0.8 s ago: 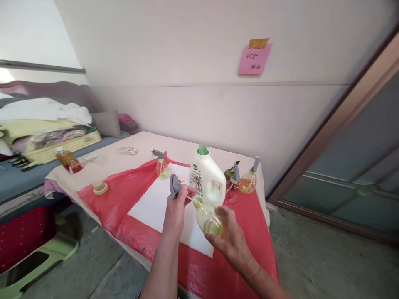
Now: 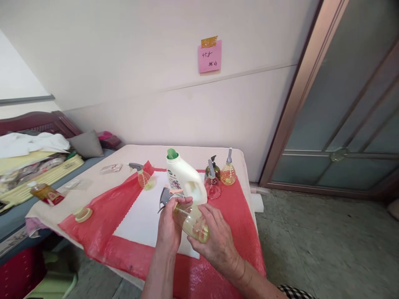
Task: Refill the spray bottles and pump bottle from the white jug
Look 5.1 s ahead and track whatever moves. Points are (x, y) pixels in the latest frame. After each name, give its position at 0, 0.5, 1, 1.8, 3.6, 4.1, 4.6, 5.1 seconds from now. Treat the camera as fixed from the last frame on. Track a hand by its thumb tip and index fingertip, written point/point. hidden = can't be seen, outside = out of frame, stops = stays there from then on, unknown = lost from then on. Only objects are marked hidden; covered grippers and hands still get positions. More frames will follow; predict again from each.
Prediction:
round yellow spray bottle: (193, 222) (192, 230) (182, 223) (181, 227) (233, 190) stops
grey spray trigger head: (165, 198) (163, 201) (154, 203) (152, 202) (238, 169) (235, 174) stops
left hand: (176, 197)/(182, 201) (175, 200)/(177, 207) (165, 199)/(169, 205) (168, 200)/(168, 206) (190, 205)/(188, 201) (184, 202)/(183, 200) (178, 204)/(179, 203) (152, 183)/(149, 185)
right hand: (194, 234)/(197, 206) (198, 220)/(193, 213) (190, 243)/(192, 216) (189, 235)/(190, 216) (228, 192)/(239, 179) (226, 192)/(239, 180) (227, 194)/(231, 183) (217, 202)/(214, 196)

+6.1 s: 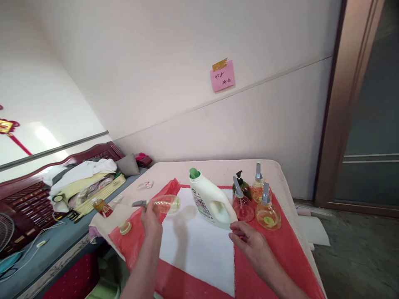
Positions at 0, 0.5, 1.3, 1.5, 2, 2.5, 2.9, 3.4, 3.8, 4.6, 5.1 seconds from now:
white detergent jug: (211, 201) (211, 201) (211, 201) (211, 201) (211, 201) (211, 201) (211, 201) (209, 197) (221, 215) (268, 240) (264, 231)
ribbed yellow spray bottle: (197, 224) (220, 252) (200, 245) (199, 245) (206, 254) (204, 248) (196, 247) stops
grey spray trigger head: (173, 201) (181, 216) (165, 217) (164, 218) (149, 231) (135, 238) (118, 244) (119, 240) (114, 244) stops
right hand: (229, 230)/(229, 230) (231, 236)/(218, 238) (210, 257)/(210, 235) (212, 251)/(212, 231) (217, 269)/(210, 241) (206, 267)/(208, 239) (198, 263)/(205, 235) (196, 204)/(209, 195) (203, 226)/(218, 213) (240, 246)/(227, 219) (234, 238)/(220, 214)

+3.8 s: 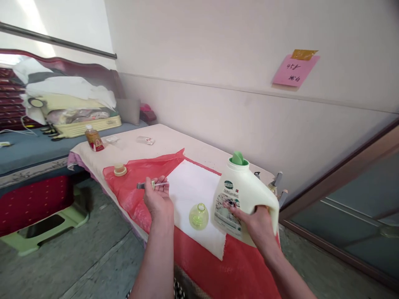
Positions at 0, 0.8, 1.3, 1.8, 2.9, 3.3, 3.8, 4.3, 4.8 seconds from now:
white detergent jug: (244, 201) (299, 238) (302, 232) (302, 225) (302, 220) (302, 217) (303, 216) stops
right hand: (231, 204)/(242, 198) (268, 234)/(266, 209) (267, 226)/(263, 203) (270, 217)/(259, 197) (268, 213)/(257, 193) (271, 212)/(256, 194) (275, 211)/(256, 193) stops

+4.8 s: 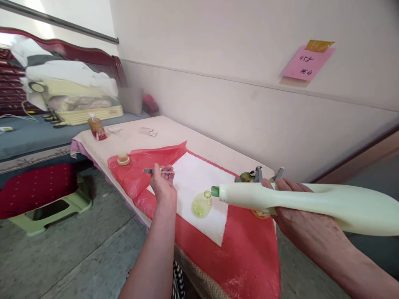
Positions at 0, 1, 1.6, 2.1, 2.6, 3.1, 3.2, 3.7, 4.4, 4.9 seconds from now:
white detergent jug: (307, 204) (308, 203) (305, 197) (303, 194) (303, 189) (305, 185) (305, 183) (303, 180) (302, 177) (301, 183)
right hand: (282, 200)/(262, 182) (282, 199)/(265, 179) (276, 197)/(259, 177) (274, 193)/(256, 175) (271, 191)/(252, 175) (275, 188)/(252, 171) (275, 187)/(251, 172) (273, 186)/(247, 172) (271, 183)/(247, 172) (279, 186)/(259, 171)

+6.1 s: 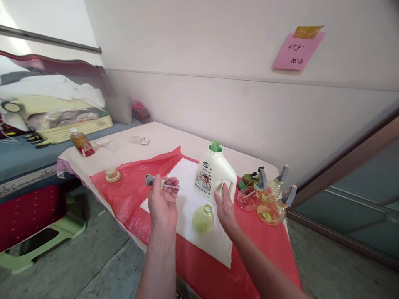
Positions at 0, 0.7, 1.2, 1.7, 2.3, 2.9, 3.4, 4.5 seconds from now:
ribbed yellow spray bottle: (203, 219) (228, 224) (265, 237) (274, 238) (254, 232) (247, 222) (248, 226) (262, 255)
grey spray trigger head: (152, 180) (206, 184) (227, 192) (236, 193) (211, 192) (214, 191) (214, 193) (246, 210)
left hand: (158, 175)/(166, 179) (227, 196)/(226, 196) (253, 203)/(255, 202) (265, 207)/(263, 205) (237, 195)/(234, 201) (238, 194)/(235, 199) (237, 194)/(234, 199) (285, 232)/(273, 219)
right hand: (217, 193)/(223, 184) (226, 239)/(233, 214) (262, 254)/(268, 221) (276, 257)/(276, 222) (295, 256)/(275, 226) (284, 236)/(254, 223) (289, 233)/(258, 230) (278, 274)/(262, 233)

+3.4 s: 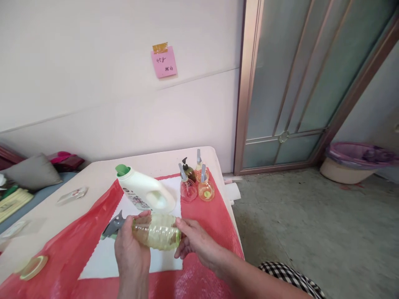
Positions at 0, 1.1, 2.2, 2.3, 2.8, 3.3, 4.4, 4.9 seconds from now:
ribbed yellow spray bottle: (158, 232) (173, 249) (196, 208) stops
grey spray trigger head: (114, 226) (159, 216) (191, 188) stops
left hand: (132, 214)/(138, 217) (172, 221)/(174, 211) (188, 233)/(187, 225) (193, 247)/(194, 237) outside outside outside outside
right hand: (177, 219)/(170, 227) (178, 260)/(167, 231) (199, 234)/(200, 210) (206, 260)/(202, 234) outside outside outside outside

